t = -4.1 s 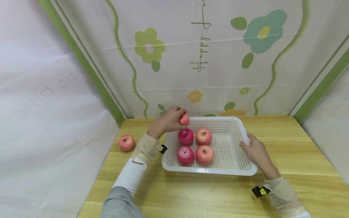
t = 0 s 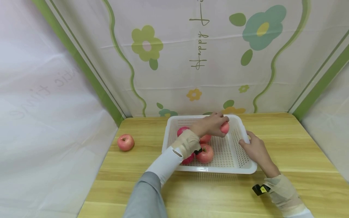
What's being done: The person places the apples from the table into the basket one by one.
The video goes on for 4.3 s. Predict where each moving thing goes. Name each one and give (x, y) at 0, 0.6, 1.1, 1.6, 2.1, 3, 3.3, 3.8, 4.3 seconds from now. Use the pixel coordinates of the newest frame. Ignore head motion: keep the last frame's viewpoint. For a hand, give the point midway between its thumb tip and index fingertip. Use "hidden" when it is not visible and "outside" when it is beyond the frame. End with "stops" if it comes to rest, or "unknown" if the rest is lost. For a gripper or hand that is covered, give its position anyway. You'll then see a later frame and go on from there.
pinkish-red apple: (223, 128) (225, 129) (226, 132) (226, 135) (226, 137) stops
left hand: (228, 129) (230, 130) (230, 133) (231, 135) (230, 137) (230, 139) (231, 138) (228, 135) (223, 131)

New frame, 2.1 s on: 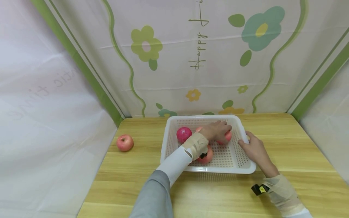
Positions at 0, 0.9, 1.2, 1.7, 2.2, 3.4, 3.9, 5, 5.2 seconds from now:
left hand: (230, 137) (230, 139) (230, 138) (227, 135) (222, 131) (204, 124) (192, 120) (166, 123) (162, 124)

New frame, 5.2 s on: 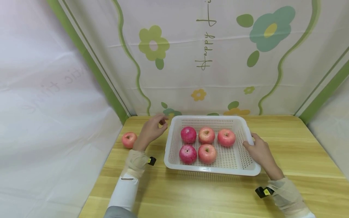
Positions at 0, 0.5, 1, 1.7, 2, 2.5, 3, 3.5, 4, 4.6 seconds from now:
left hand: (167, 123) (158, 125) (149, 127) (137, 131) (134, 134) (133, 136) stops

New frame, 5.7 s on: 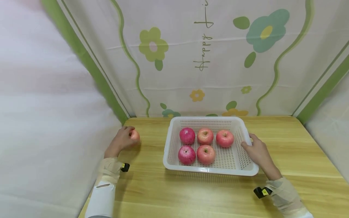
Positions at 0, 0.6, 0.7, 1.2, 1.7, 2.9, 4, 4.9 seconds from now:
peach-pink apple: (133, 136) (137, 132) (137, 132) (142, 129) (145, 128) (153, 124) (163, 122) (175, 120)
left hand: (134, 135) (138, 130) (139, 130) (143, 128) (146, 127) (155, 125) (166, 122) (178, 120)

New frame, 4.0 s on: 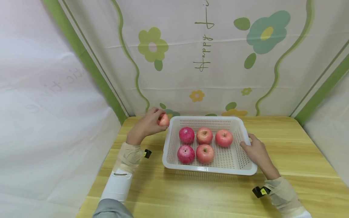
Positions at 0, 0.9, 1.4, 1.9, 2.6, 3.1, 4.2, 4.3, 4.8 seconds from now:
peach-pink apple: (162, 121) (175, 118) (180, 117) (184, 117) (192, 119) (196, 121) (208, 127) (209, 128) (215, 133)
left hand: (165, 120) (178, 119) (183, 117) (188, 117) (195, 119) (199, 121) (212, 129) (213, 130) (219, 135)

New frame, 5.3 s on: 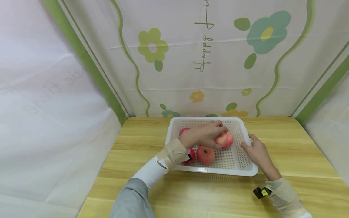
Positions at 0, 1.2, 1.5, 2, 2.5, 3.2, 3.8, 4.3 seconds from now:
peach-pink apple: (220, 139) (227, 146) (228, 149) (229, 153) (229, 155) (229, 157) stops
left hand: (225, 140) (233, 149) (233, 152) (234, 155) (235, 157) (235, 159) stops

